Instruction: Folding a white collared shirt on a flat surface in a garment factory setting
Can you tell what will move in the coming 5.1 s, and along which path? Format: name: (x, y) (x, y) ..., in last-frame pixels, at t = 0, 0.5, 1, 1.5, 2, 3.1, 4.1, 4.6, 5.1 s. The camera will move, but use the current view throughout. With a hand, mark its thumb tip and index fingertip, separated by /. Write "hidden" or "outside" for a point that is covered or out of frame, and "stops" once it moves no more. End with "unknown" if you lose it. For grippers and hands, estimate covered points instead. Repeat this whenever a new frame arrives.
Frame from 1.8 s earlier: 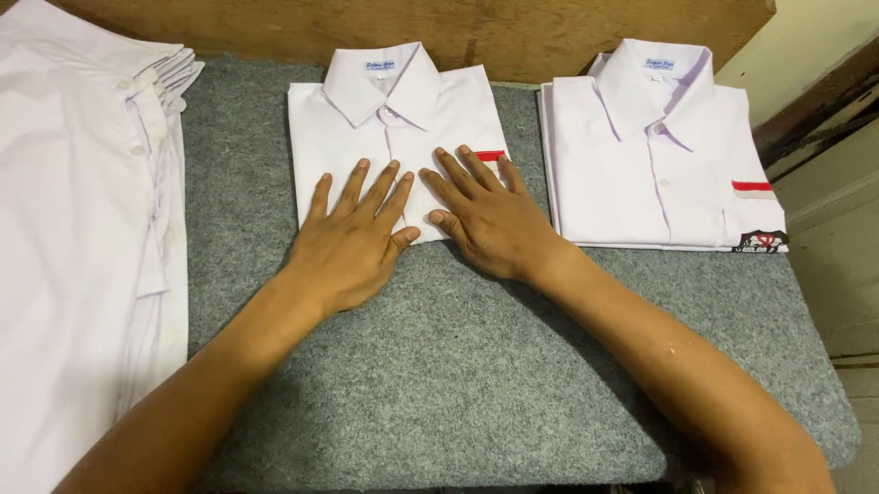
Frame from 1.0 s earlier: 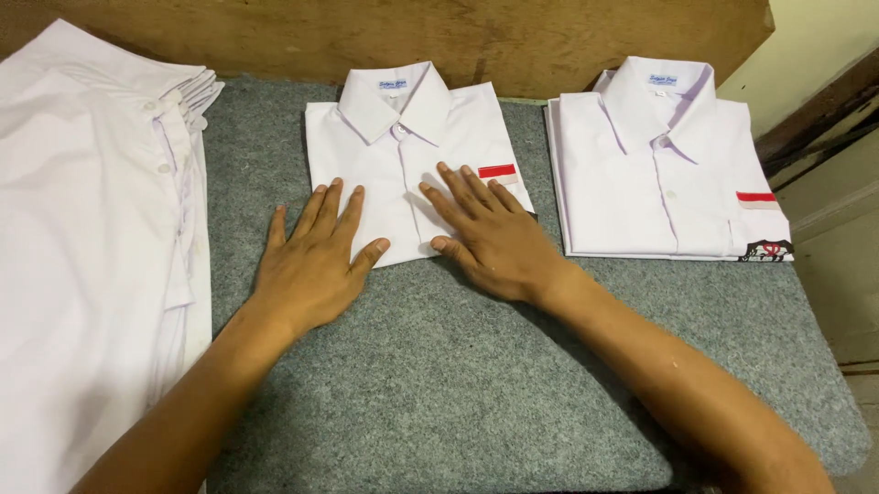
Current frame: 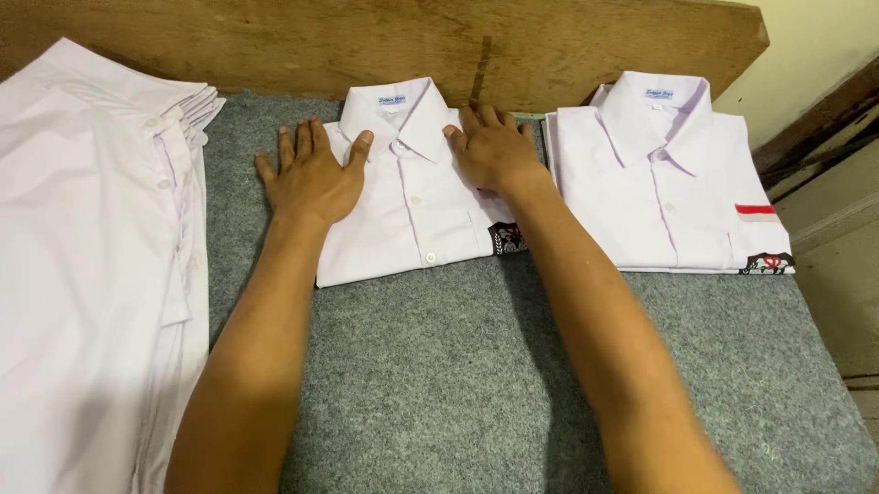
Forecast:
folded white collared shirt: (413, 191) (413, 193) (417, 211) (439, 379) (450, 462) (447, 460) (444, 458) stops
left hand: (363, 132)/(314, 124) (314, 195)/(279, 184) (317, 258)/(291, 240) (335, 486)/(328, 451) (303, 404)/(296, 362) (321, 303)/(328, 291) (341, 295)/(348, 288) (340, 302)/(349, 301) (329, 292)/(337, 282)
right hand: (450, 124)/(463, 110) (511, 170)/(526, 188) (520, 216)/(525, 236) (559, 395)/(586, 384) (579, 367)/(579, 353) (554, 290)/(562, 281) (400, 294)/(395, 264) (388, 289)/(384, 263) (388, 297)/(376, 272)

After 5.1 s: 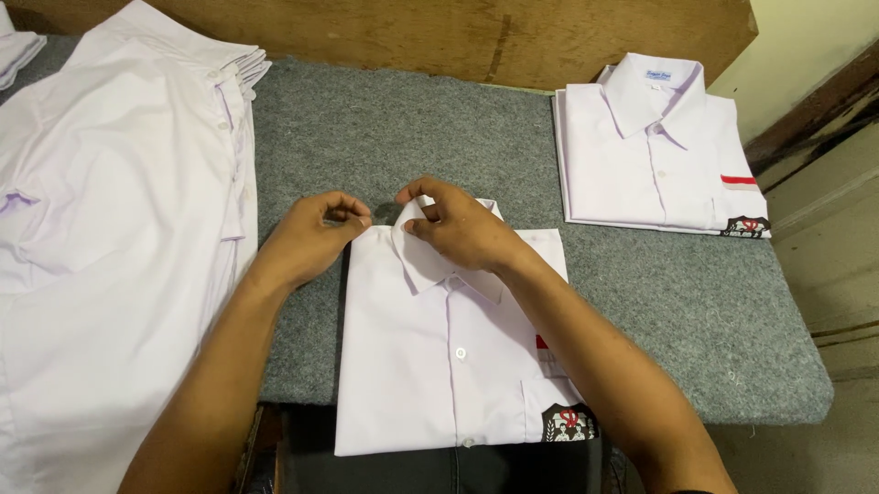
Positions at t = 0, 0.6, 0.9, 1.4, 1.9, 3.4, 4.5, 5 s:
folded white collared shirt: (457, 336) (457, 337) (459, 333) (464, 321) (458, 325) (467, 293) stops
left hand: (363, 222)/(369, 216) (348, 210)/(354, 216) (354, 237)/(359, 230) (525, 390)/(515, 305) (432, 436)/(469, 352) (484, 429)/(491, 339) (467, 446)/(492, 357) (463, 353)/(462, 295)
right hand: (414, 227)/(404, 208) (454, 198)/(450, 174) (562, 224)/(561, 223) (564, 238)/(571, 219) (485, 445)/(502, 326) (485, 401)/(481, 322) (454, 252)/(465, 234) (468, 328)/(459, 285)

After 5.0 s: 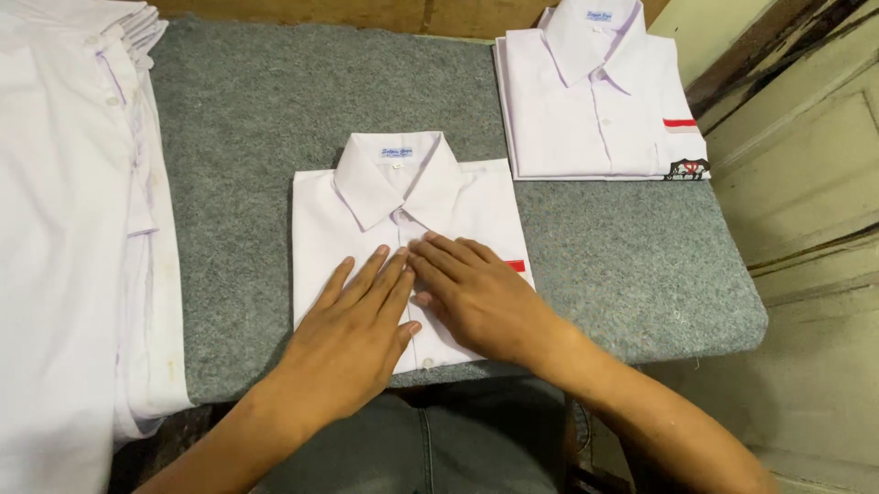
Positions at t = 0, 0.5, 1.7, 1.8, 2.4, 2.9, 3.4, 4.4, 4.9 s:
left hand: (415, 326)/(409, 267) (418, 324)/(400, 250) (309, 153)/(298, 140) (335, 121)/(329, 118) (362, 146)/(355, 128) (352, 151)/(360, 144) (360, 153)/(352, 142) (342, 152)/(350, 117) (383, 201)/(387, 188)
right hand: (418, 300)/(404, 256) (422, 303)/(430, 248) (488, 175)/(482, 162) (474, 144)/(474, 137) (440, 146)/(442, 150) (442, 151)/(441, 149) (438, 153)/(438, 137) (456, 165)/(438, 137) (408, 213)/(411, 200)

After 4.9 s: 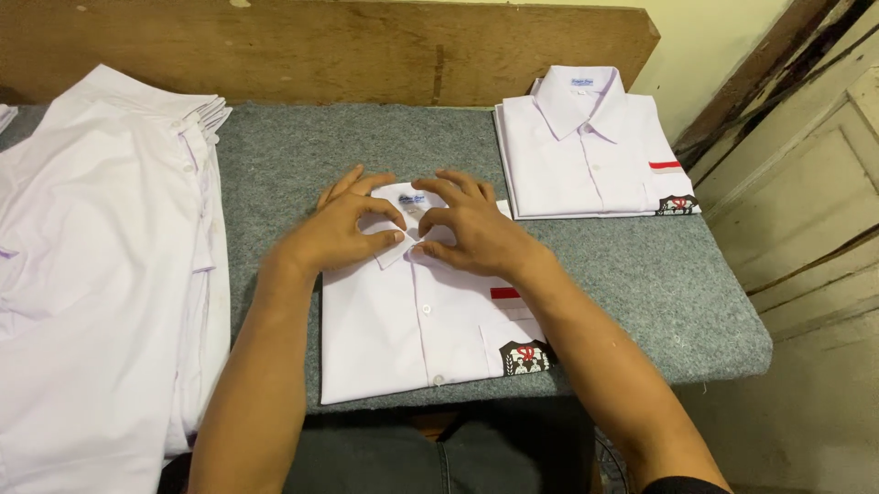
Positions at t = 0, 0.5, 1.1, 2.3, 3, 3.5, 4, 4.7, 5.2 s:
left hand: (400, 240)/(404, 229) (401, 239)/(401, 240) (336, 195)/(339, 182) (344, 215)/(348, 209) (364, 230)/(365, 219) (358, 219)/(364, 212) (354, 218)/(356, 218) (343, 230)/(331, 222) (451, 327)/(448, 276)
right hand: (421, 249)/(424, 239) (412, 252)/(428, 243) (441, 206)/(443, 197) (439, 197)/(434, 186) (402, 213)/(393, 199) (401, 217)/(394, 206) (401, 217)/(394, 207) (520, 200)/(526, 188) (451, 334)/(463, 282)

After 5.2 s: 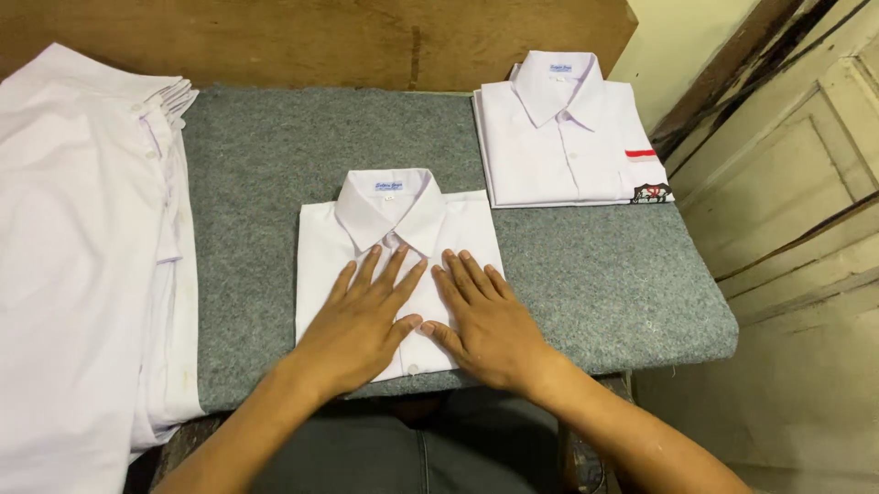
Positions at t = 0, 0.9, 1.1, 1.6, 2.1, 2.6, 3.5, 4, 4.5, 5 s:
left hand: (421, 318)/(420, 266) (403, 396)/(402, 322) (337, 357)/(317, 297) (398, 403)/(386, 320) (334, 414)/(328, 318) (287, 329)/(276, 294) (322, 356)/(333, 303) (380, 405)/(410, 359) (391, 413)/(428, 368) (378, 413)/(424, 370)
right hand: (422, 325)/(435, 273) (431, 326)/(436, 271) (426, 322)/(435, 274) (406, 407)/(403, 324) (425, 399)/(418, 330) (501, 287)/(497, 271) (469, 321)/(470, 270) (441, 284)/(453, 231) (436, 253)/(454, 210) (438, 252)/(455, 210)

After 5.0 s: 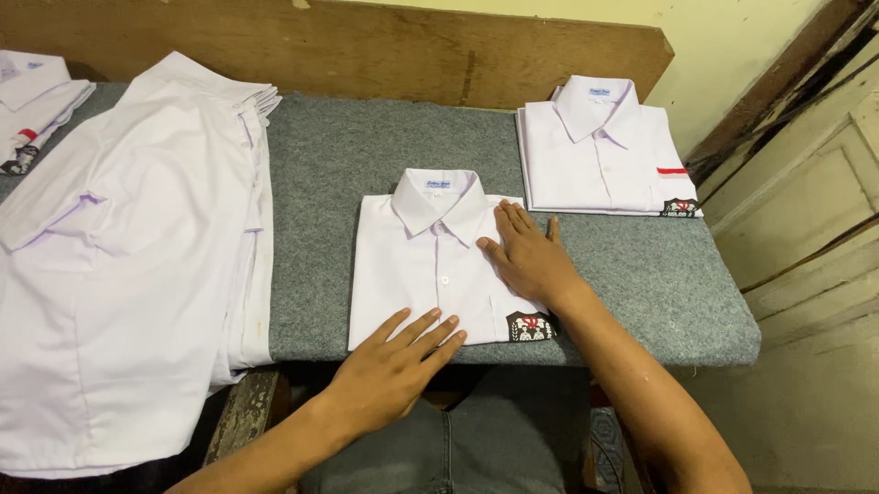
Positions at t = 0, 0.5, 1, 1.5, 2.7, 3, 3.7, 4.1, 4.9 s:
left hand: (417, 374)/(462, 337) (418, 363)/(462, 325) (396, 368)/(438, 307) (396, 368)/(437, 308) (396, 368)/(438, 306) (395, 367)/(438, 305) (368, 368)/(378, 282) (371, 299)/(349, 251) (378, 304)/(347, 264)
right hand: (480, 241)/(497, 207) (480, 241)/(496, 207) (480, 241)/(496, 207) (481, 241)/(497, 208) (481, 240)/(497, 206) (480, 240)/(497, 205) (460, 321)/(462, 271) (507, 268)/(512, 234) (509, 272)/(508, 241)

